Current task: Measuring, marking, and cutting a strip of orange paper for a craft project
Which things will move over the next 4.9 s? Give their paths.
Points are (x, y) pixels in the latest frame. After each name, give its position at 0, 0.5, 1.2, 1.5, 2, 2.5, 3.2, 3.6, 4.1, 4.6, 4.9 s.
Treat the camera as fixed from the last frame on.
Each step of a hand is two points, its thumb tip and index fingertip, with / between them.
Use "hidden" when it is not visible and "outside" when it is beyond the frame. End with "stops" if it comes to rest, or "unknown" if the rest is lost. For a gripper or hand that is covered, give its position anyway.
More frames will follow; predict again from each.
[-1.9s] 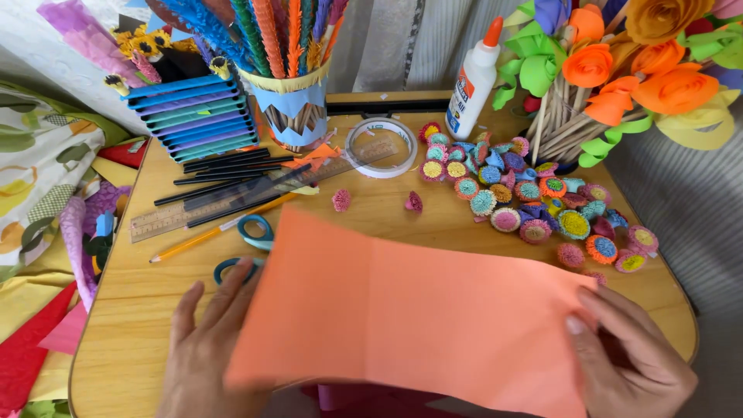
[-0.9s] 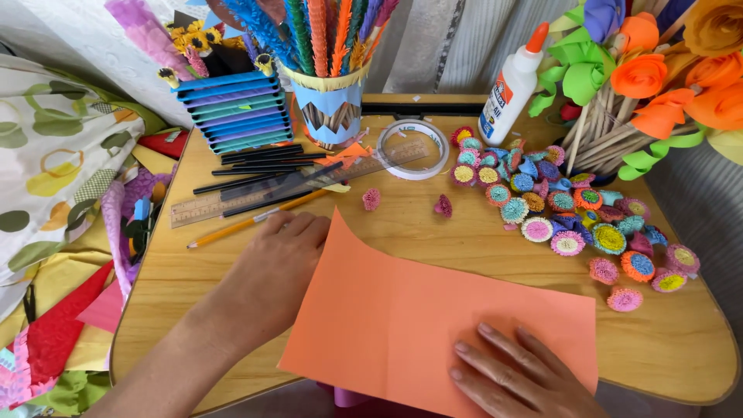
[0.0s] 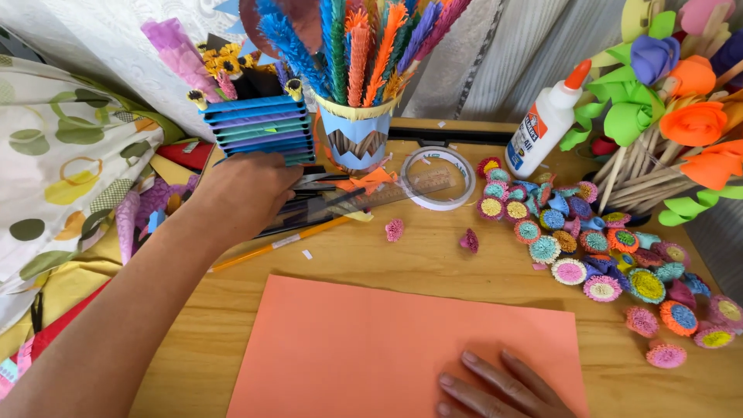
teal-handled scissors: (300, 183) (279, 198) stops
clear plastic ruler: (337, 207) (332, 211) (375, 300) (404, 359) (373, 354) (392, 332) (387, 315) (382, 311) (389, 303) stops
left hand: (288, 192)/(284, 186) (352, 205)/(345, 209) (371, 204)/(379, 222) (421, 374)/(426, 346) (355, 380)/(312, 324) (385, 374)/(340, 310) (292, 365)/(257, 323) (292, 362)/(261, 318) (302, 368)/(266, 312) (333, 392)/(270, 309) (334, 388)/(272, 304)
right hand: outside/(433, 402) outside/(435, 398) outside/(434, 395) outside/(437, 395) outside/(461, 392) (480, 417)/(461, 381) (528, 386)/(506, 350) (530, 380)/(505, 343) (537, 371)/(507, 341) (530, 366)/(505, 344) (527, 370)/(503, 342)

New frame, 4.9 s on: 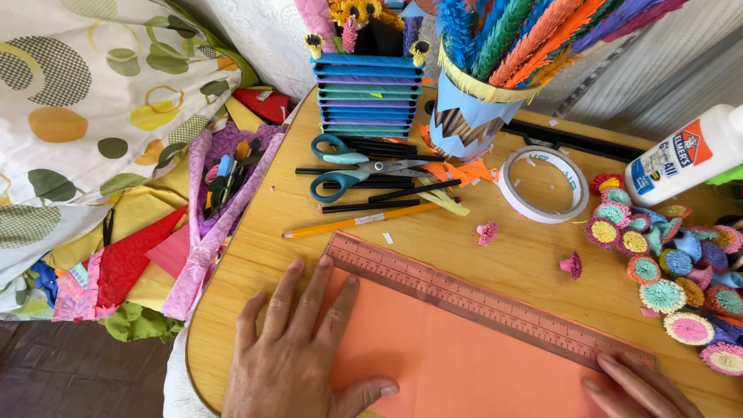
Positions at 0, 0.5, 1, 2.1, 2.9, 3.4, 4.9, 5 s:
left hand: (399, 380)/(351, 279) (395, 337)/(346, 267) (394, 337)/(347, 270) (367, 327)/(339, 263) (359, 325)/(332, 267) (372, 327)/(339, 264) (386, 334)/(345, 268) (384, 332)/(345, 267)
right hand: (604, 414)/(582, 378) outside/(587, 378) outside/(586, 380) outside/(605, 387) outside/(608, 386) outside/(606, 384) outside/(605, 381) outside/(606, 383)

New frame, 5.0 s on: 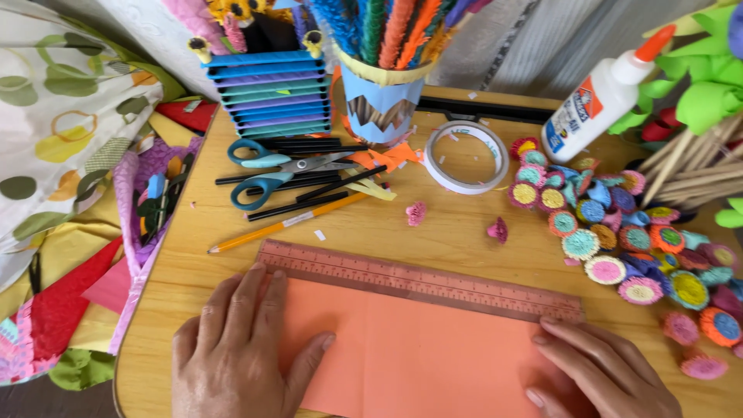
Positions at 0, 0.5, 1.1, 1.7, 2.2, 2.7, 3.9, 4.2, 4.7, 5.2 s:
yellow pencil: (290, 222) (290, 222) (290, 222) (290, 222) (290, 222) (290, 222) (292, 219) (273, 234) (170, 263) (473, 348)
left hand: (325, 329)/(274, 271) (332, 330)/(279, 264) (360, 352)/(352, 271) (360, 359)/(351, 272) (360, 364)/(350, 274) (358, 364)/(350, 275) (225, 237)/(225, 230) (194, 259)/(207, 248) (333, 312)/(340, 308) (554, 356)/(571, 356)
right hand: (535, 377)/(540, 335) (529, 383)/(538, 340) (567, 356)/(516, 320) (517, 275)/(449, 275) (487, 229)/(389, 269) (440, 246)/(398, 269) (460, 230)/(382, 272) (480, 248)/(381, 274) (472, 246)/(387, 277) (477, 271)/(378, 281)

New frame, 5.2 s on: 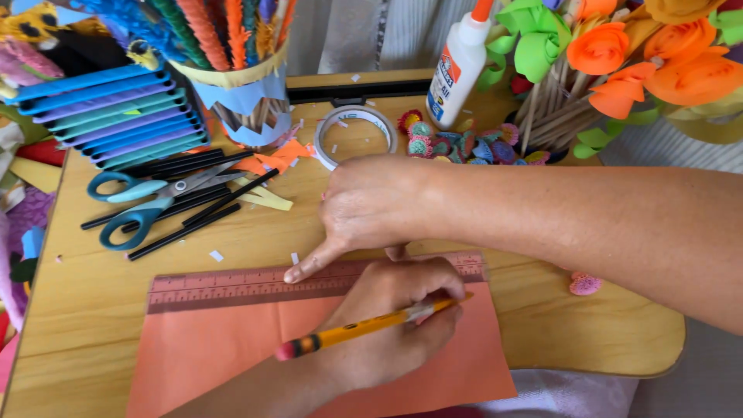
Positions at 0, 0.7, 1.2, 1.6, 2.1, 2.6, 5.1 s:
clear plastic ruler: (316, 281) (316, 281) (316, 281) (316, 281) (316, 281) (316, 281) (221, 276)
yellow pencil: (377, 324) (418, 307) (429, 306) (368, 302) (208, 305) (47, 304) (190, 244)
left hand: (448, 311)/(461, 307) (462, 295)/(470, 291) (466, 296)/(471, 291) (414, 297)/(416, 301) (286, 307)/(289, 309) (160, 314)/(151, 321) (184, 300)/(195, 277)
right hand: (386, 246)/(288, 282) (371, 237)/(288, 281) (363, 220)/(288, 281) (354, 225)/(290, 279) (403, 252)/(315, 265) (405, 244)/(301, 266) unknown

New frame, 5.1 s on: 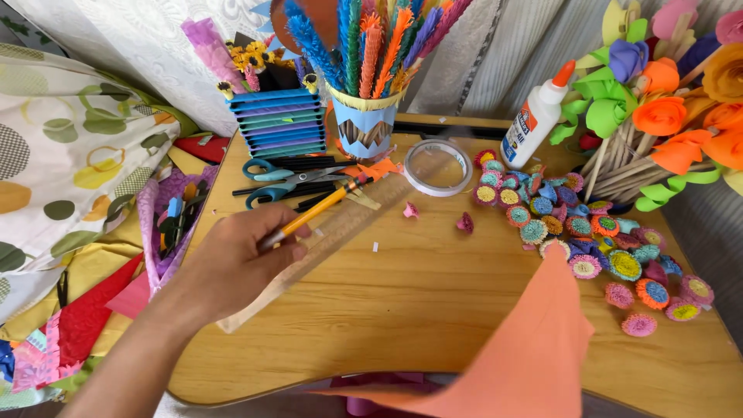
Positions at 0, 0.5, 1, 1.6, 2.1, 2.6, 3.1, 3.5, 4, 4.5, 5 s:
orange paper sheet: hidden (503, 352) (513, 352) (563, 193) (687, 87) (633, 118) (615, 123) (616, 126) (616, 125) (623, 125) (631, 125)
teal-handled scissors: (296, 179) (296, 179) (293, 182) (259, 147) (456, 239) (439, 235) stops
clear plastic ruler: (325, 242) (381, 181) stops
yellow pencil: (311, 212) (406, 206) stops
left hand: (297, 253)/(306, 239) (336, 217)/(344, 192) (251, 194)/(271, 180) (234, 186)/(213, 138) (453, 287)/(435, 232) (415, 277)/(434, 221) (414, 275)/(431, 213) (412, 274)/(429, 217) (410, 274)/(428, 217) stops

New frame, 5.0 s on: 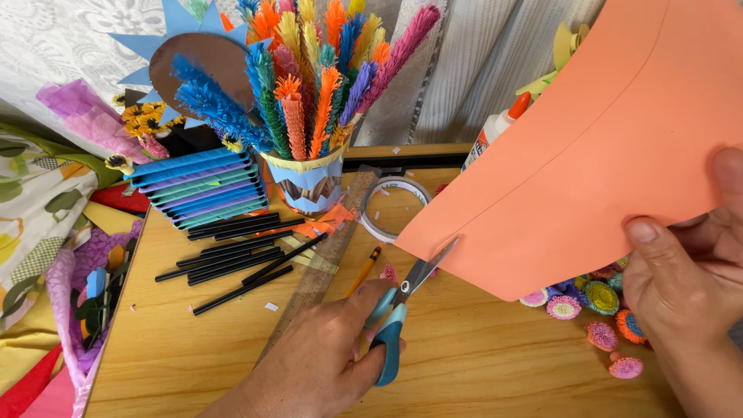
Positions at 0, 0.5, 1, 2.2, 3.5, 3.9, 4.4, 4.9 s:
orange paper sheet: (598, 157) (605, 148) (590, 148) (586, 154) (578, 164) (578, 164) (580, 164) (536, 193)
teal-handled scissors: (403, 291) (404, 294) (404, 296) (412, 306) (419, 321) (416, 317) stops
left hand: (376, 349)/(394, 277) (374, 345)/(399, 302) (372, 344)/(399, 303) (390, 361)/(407, 307) (402, 360)/(410, 295) (407, 362)/(405, 314) (396, 361)/(397, 345) (406, 363)/(415, 293)
right hand: (639, 227)/(726, 166) (642, 216)/(731, 156) (620, 217)/(712, 142) (596, 241)/(675, 149) (583, 262)/(660, 171) (581, 259)/(656, 169) (585, 255)/(661, 167) (560, 281)/(618, 187)

